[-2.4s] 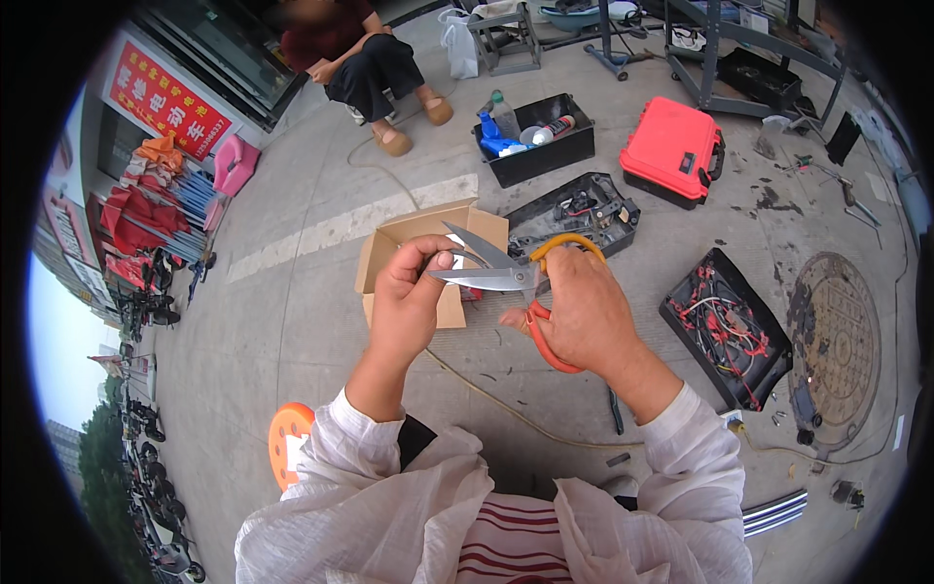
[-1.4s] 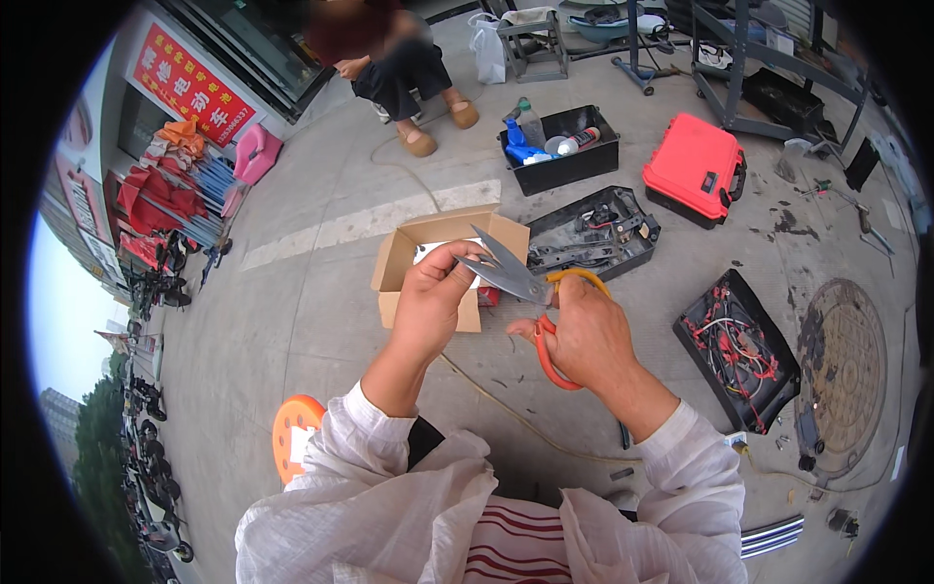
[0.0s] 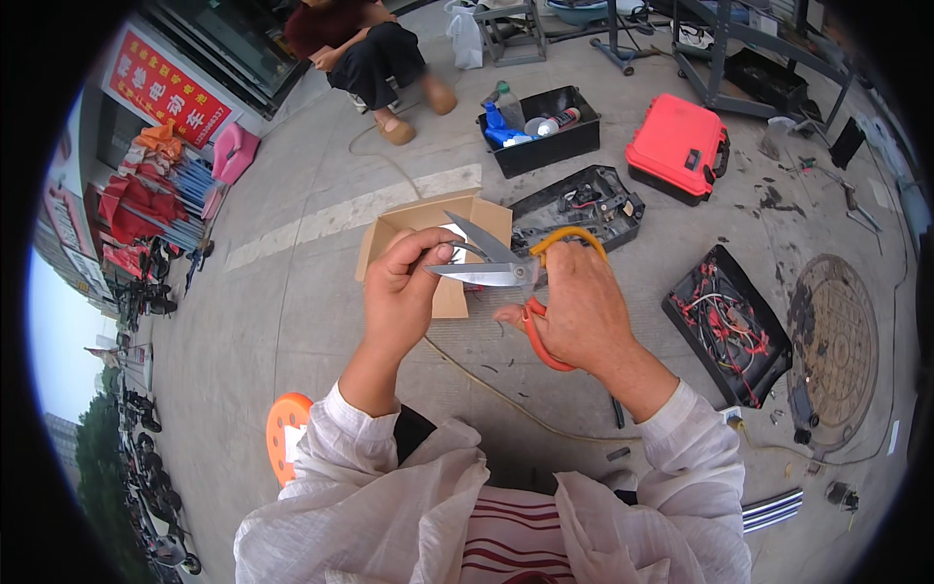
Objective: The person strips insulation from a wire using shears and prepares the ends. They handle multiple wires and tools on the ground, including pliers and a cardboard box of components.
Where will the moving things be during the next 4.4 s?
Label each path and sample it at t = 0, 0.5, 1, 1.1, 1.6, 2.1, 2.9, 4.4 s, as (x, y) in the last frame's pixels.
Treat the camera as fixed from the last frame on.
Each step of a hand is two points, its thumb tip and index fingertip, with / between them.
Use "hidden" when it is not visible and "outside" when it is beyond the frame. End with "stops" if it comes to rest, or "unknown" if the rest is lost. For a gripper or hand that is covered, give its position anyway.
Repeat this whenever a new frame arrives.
short black insulated wire: (473, 250) (474, 251) (477, 252) (478, 251) (477, 248) (469, 249) (471, 247) (450, 236)
left hand: (449, 250)/(455, 238) (451, 251)/(456, 242) (456, 251)/(465, 241) (457, 251)/(466, 239) (458, 249)/(467, 239) (447, 246)/(450, 240) (452, 250)/(457, 241) (422, 232)/(437, 228)
right hand: (501, 317)/(552, 267) (500, 322)/(550, 268) (498, 321)/(552, 276) (498, 321)/(553, 278) (496, 318)/(551, 282) (498, 315)/(553, 282) (507, 317)/(555, 271) (500, 314)/(540, 284)

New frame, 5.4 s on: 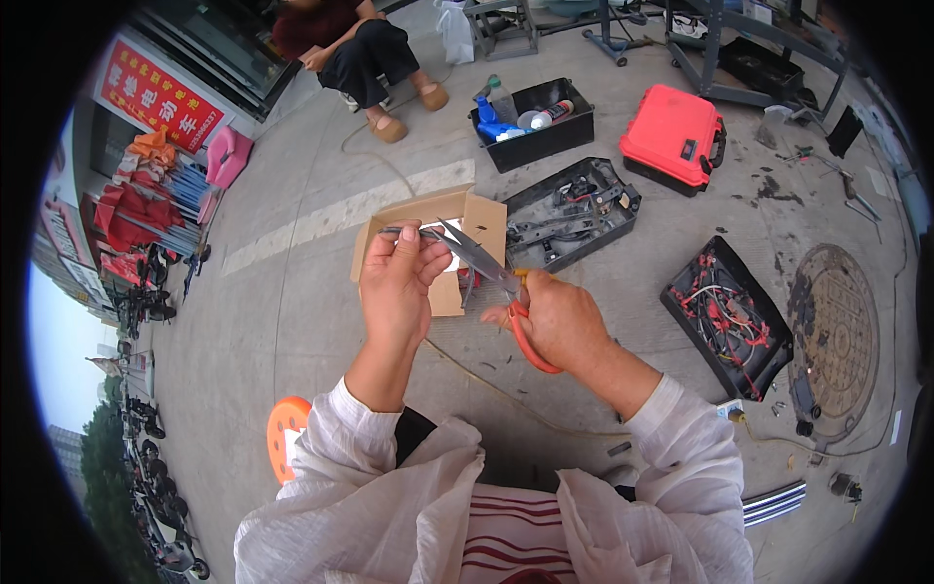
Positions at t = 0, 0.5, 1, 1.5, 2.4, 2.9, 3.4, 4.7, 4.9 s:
short black insulated wire: (435, 235) (443, 240) (446, 242) (445, 240) (454, 250) (459, 254) (456, 252) (478, 272) (470, 284)
left hand: (403, 230)/(415, 227) (408, 230)/(424, 229) (410, 231)/(426, 234) (407, 230)/(424, 230) (404, 230)/(421, 227) (409, 232)/(428, 233) (408, 231)/(425, 231) (441, 249)/(463, 247) (428, 258)/(452, 257)
right hand: (492, 323)/(532, 293) (491, 318)/(537, 280) (485, 321)/(539, 281) (485, 321)/(539, 281) (487, 321)/(538, 275) (488, 320)/(541, 278) (483, 323)/(538, 279) (495, 304)/(500, 293) (489, 311)/(491, 302)

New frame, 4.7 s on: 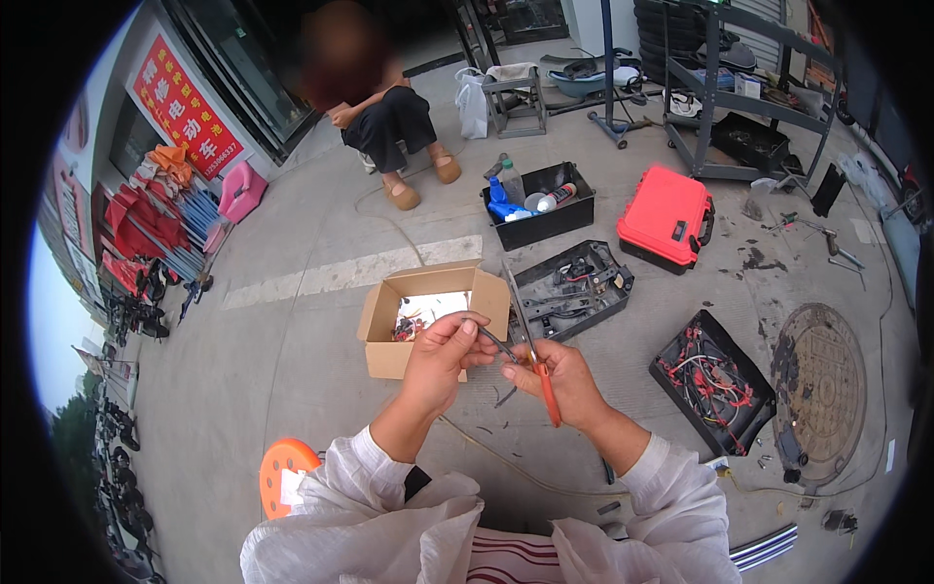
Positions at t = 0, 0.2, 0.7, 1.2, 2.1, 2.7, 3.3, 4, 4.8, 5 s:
shears with orange and yellow handles: (534, 355) (530, 353) (550, 338) (535, 349) (543, 338) (545, 348) (554, 335) (551, 334) (548, 335) (546, 325)
short black insulated wire: (496, 342) (489, 352) (495, 350) (491, 374) (499, 360) (500, 375) (511, 358) (507, 342) stops
left hand: (466, 320)/(483, 320) (456, 327)/(475, 328) (447, 328)/(461, 330) (454, 339)/(465, 348) (464, 339)/(478, 339) (456, 339)/(469, 351) (469, 334)/(481, 341) (466, 329)/(478, 331) (467, 329)/(478, 324) (462, 327)/(473, 321)
right hand: (509, 370)/(512, 361) (505, 375)/(506, 368) (518, 362)/(515, 367) (519, 387)/(511, 397) (521, 372)/(515, 383) (526, 383)/(519, 393) (537, 369)/(534, 377) (534, 355)/(540, 376) (533, 360)/(531, 379) (531, 355)/(522, 371)

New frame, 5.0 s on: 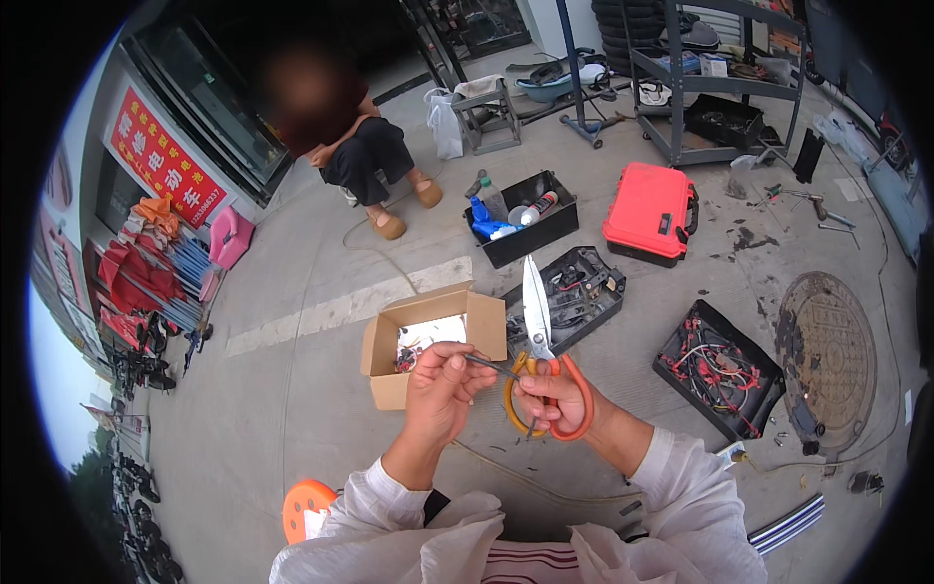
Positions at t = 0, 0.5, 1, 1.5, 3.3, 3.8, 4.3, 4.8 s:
shears with orange and yellow handles: (540, 346) (541, 347) (561, 341) (558, 315) (519, 363) (525, 347) (508, 360) (506, 366)
short black insulated wire: (502, 369) (507, 371) (522, 364) (509, 324) (475, 348) (462, 341) stops
left hand: (457, 358)/(467, 350) (468, 355)/(478, 350) (480, 336)/(490, 340) (441, 313)/(454, 295) (434, 323)/(441, 321) (406, 320)/(421, 310) (420, 329)/(432, 320) (427, 331)/(436, 328)
right hand: (528, 377)/(521, 393) (531, 379)/(524, 397) (549, 374)/(544, 386) (537, 341)/(516, 350) (498, 403)/(538, 367) (500, 393)/(541, 354) (489, 411)/(534, 352) (487, 413)/(534, 369)

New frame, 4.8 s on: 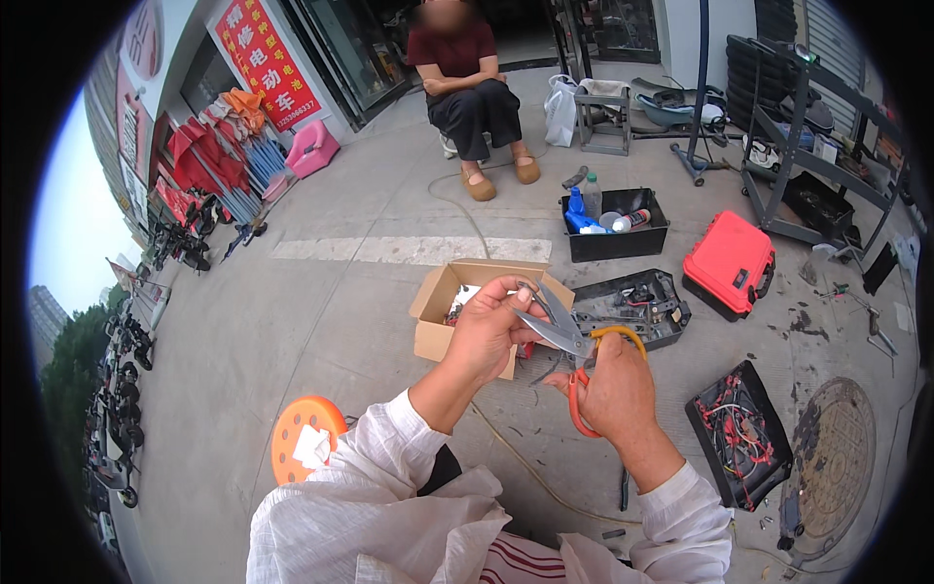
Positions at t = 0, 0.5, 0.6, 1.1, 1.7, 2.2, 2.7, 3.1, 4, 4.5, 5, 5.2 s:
left hand: (522, 288)/(530, 289) (526, 280)/(534, 281) (520, 277)/(532, 276) (520, 278)/(537, 278) (515, 280)/(531, 280) (526, 288)/(540, 287) (524, 293)/(537, 287) (524, 294)/(535, 291) (531, 306)/(534, 302) (527, 300)/(532, 300) stops

